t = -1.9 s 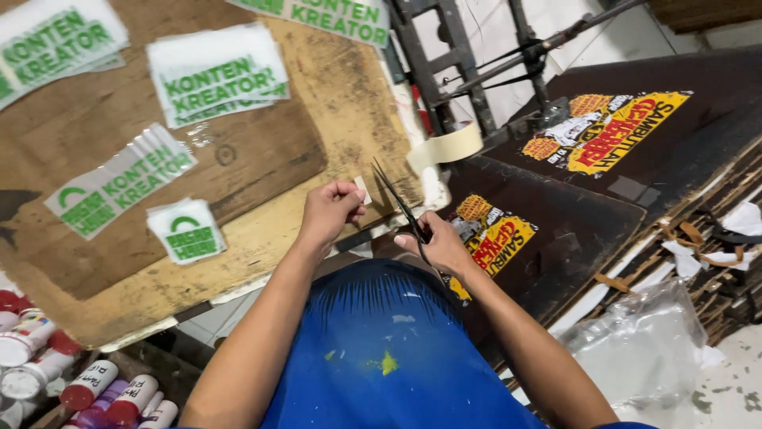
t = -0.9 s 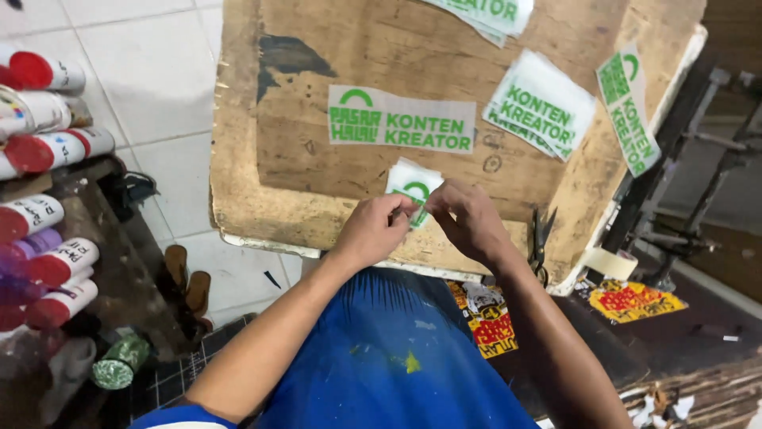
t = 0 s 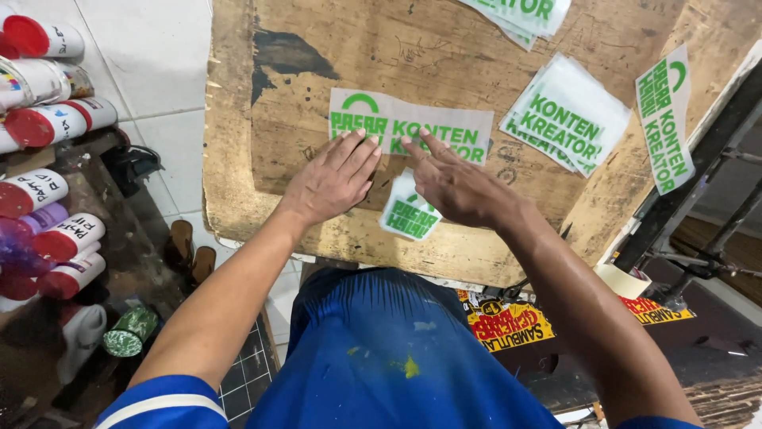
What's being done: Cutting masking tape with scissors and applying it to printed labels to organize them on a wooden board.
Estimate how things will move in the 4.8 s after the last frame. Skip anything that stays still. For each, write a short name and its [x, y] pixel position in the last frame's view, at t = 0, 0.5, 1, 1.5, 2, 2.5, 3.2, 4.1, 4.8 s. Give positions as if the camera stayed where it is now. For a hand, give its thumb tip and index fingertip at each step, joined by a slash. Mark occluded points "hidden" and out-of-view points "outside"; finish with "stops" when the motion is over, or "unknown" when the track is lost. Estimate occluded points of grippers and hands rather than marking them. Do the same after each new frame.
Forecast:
right hand: [416, 188]/[406, 149] [420, 189]/[408, 146] [422, 191]/[409, 145] [422, 188]/[409, 147] [409, 177]/[412, 156] [400, 164]/[411, 143] [395, 111]/[405, 122] [391, 114]/[401, 123] [385, 129]/[398, 119]

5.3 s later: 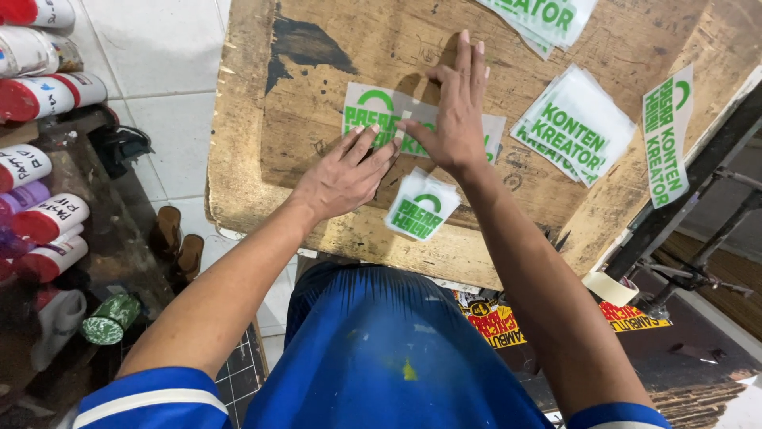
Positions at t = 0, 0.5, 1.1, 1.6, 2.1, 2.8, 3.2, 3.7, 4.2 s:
small masking tape strip: [401, 127] [401, 127] [401, 127] [397, 135] outside outside stops
green PASAR HALAL label: [371, 113] [371, 115] [373, 118] [367, 126] outside outside stops
green KONTEN KREATOR label: [452, 133] [451, 133] [450, 135] [443, 139] outside outside stops
green PASAR HALAL label: [420, 210] [420, 210] [420, 210] [420, 210] [420, 210] [420, 210] [427, 214] [433, 214] [363, 103]
green KONTEN KREATOR label: [575, 125] [575, 125] [575, 125] [575, 125] [575, 125] [575, 125] [589, 131] [604, 138] [451, 139]
left hand: [380, 175]/[391, 150] [382, 177]/[394, 151] [343, 142]/[330, 102] [333, 138]/[309, 91] [338, 134]/[307, 87] [386, 197]/[391, 173] [426, 222]/[427, 197] [434, 225]/[433, 208] [358, 111]/[347, 82]
right hand: [391, 116]/[427, 72] [437, 88]/[441, 79] [446, 161]/[468, 115] [451, 154]/[461, 125] outside [557, 193]/[583, 175] [587, 152]/[621, 130] [604, 153]/[615, 143] [474, 155]/[483, 136]

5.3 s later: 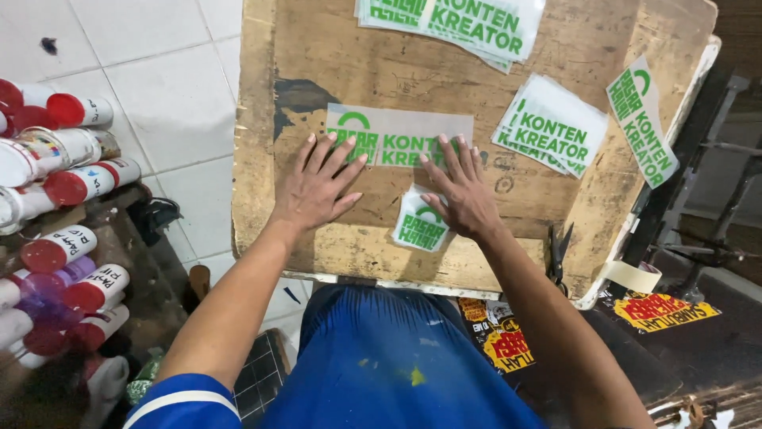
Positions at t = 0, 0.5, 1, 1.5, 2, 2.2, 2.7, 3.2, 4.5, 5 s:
left hand: [363, 193]/[364, 157] [363, 194]/[366, 157] [363, 194]/[366, 158] [363, 193]/[366, 157] [362, 194]/[367, 158] [362, 193]/[367, 157] [362, 194]/[367, 157] [362, 194]/[365, 158] [467, 266]/[471, 248] [637, 290]/[615, 281]
right hand: [420, 195]/[420, 158] [419, 195]/[420, 157] [420, 195]/[420, 159] [419, 194]/[419, 158] [419, 194]/[420, 157] [419, 194]/[419, 157] [420, 193]/[419, 157] [419, 194]/[419, 157] [549, 291]/[566, 278] [549, 318]/[561, 314]

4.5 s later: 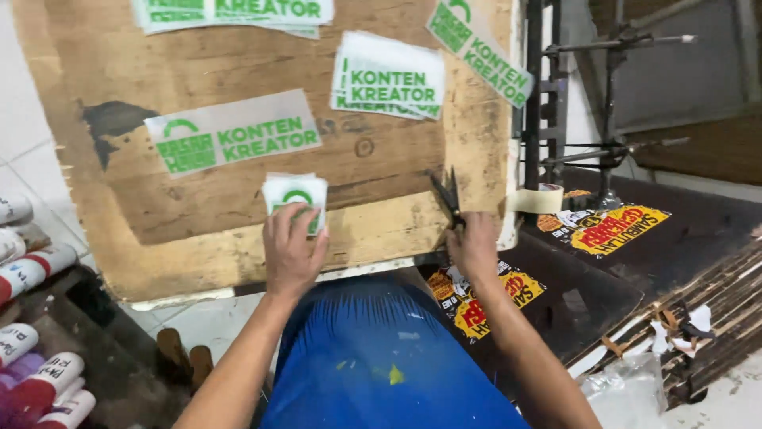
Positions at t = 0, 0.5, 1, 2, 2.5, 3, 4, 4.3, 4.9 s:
black scissors: [455, 212] [455, 199] [502, 257] [591, 179] [584, 170] [576, 169] [581, 191] [514, 260] [488, 244]
left hand: [323, 229]/[318, 211] [525, 203]/[506, 201] [528, 206]/[523, 203] [507, 205]/[499, 202] [510, 203]/[503, 199] [491, 205]/[484, 200] [479, 207]/[472, 205] [481, 212]/[466, 198] [477, 209]/[470, 209]
right hand: [450, 233]/[460, 215] [461, 261]/[472, 253] [510, 293]/[508, 274] [566, 194]/[575, 193] [557, 197]/[578, 193] [546, 193]/[576, 188] [555, 205]/[577, 203] [522, 288]/[514, 288] [503, 256]/[494, 272]

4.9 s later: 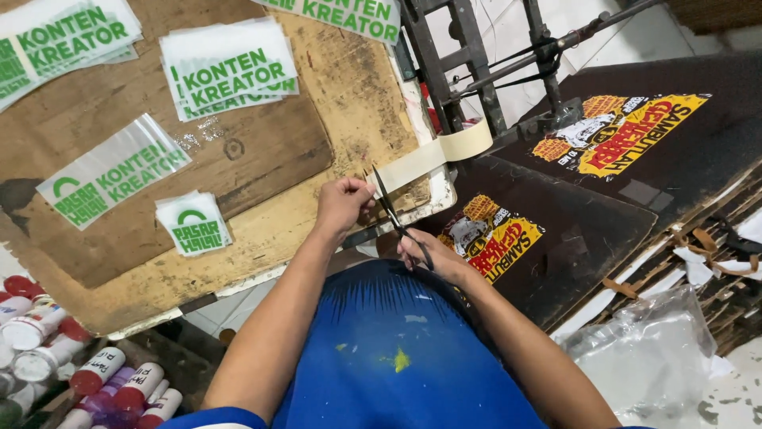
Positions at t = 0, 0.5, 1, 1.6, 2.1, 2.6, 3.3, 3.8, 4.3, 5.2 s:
black scissors: [396, 222] [392, 219] [390, 221] [386, 231] [265, 189] [137, 218] stops
small masking tape strip: hidden hidden hidden [333, 212] [198, 250] [111, 253] [99, 216] hidden hidden [50, 208]
left hand: [373, 187]/[369, 188] [370, 186]/[368, 188] [372, 189]/[369, 190] [333, 215]/[330, 216] [186, 260]/[191, 252] [104, 265]/[124, 257] [71, 240]/[56, 220] [74, 233]/[59, 217] [72, 231]/[49, 216] [71, 235]/[66, 215]
right hand: [402, 236]/[402, 254] [395, 233]/[396, 251] [392, 240]/[401, 256] [377, 256]/[399, 257] [281, 228]/[300, 207] [117, 251]/[111, 245] [109, 217]/[117, 211] [90, 229]/[117, 214] [90, 227]/[112, 214] [40, 201]/[51, 188]

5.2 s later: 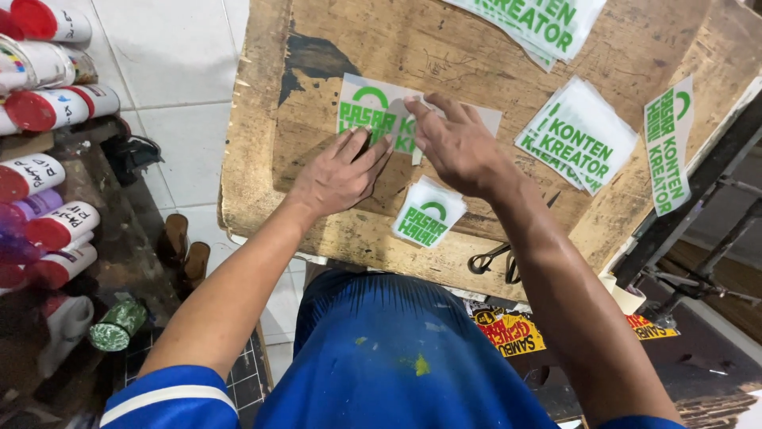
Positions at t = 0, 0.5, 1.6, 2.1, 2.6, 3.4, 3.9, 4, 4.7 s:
small masking tape strip: [418, 155] [417, 161] [399, 125] [396, 127] [394, 126] [395, 124] [395, 122] [395, 122] [393, 131]
left hand: [376, 169]/[389, 150] [378, 171]/[389, 150] [373, 166]/[388, 146] [376, 170]/[383, 151] [373, 169]/[386, 147] [374, 168]/[386, 146] [383, 168]/[392, 146] [377, 158]/[390, 134] [341, 151]/[319, 115]
right hand: [416, 141]/[421, 128] [412, 147]/[415, 127] [406, 102]/[418, 113] [403, 107]/[415, 116] [400, 108]/[410, 115] [399, 102]/[436, 63] [426, 159]/[457, 99] [430, 158]/[458, 102] [440, 169]/[459, 103]

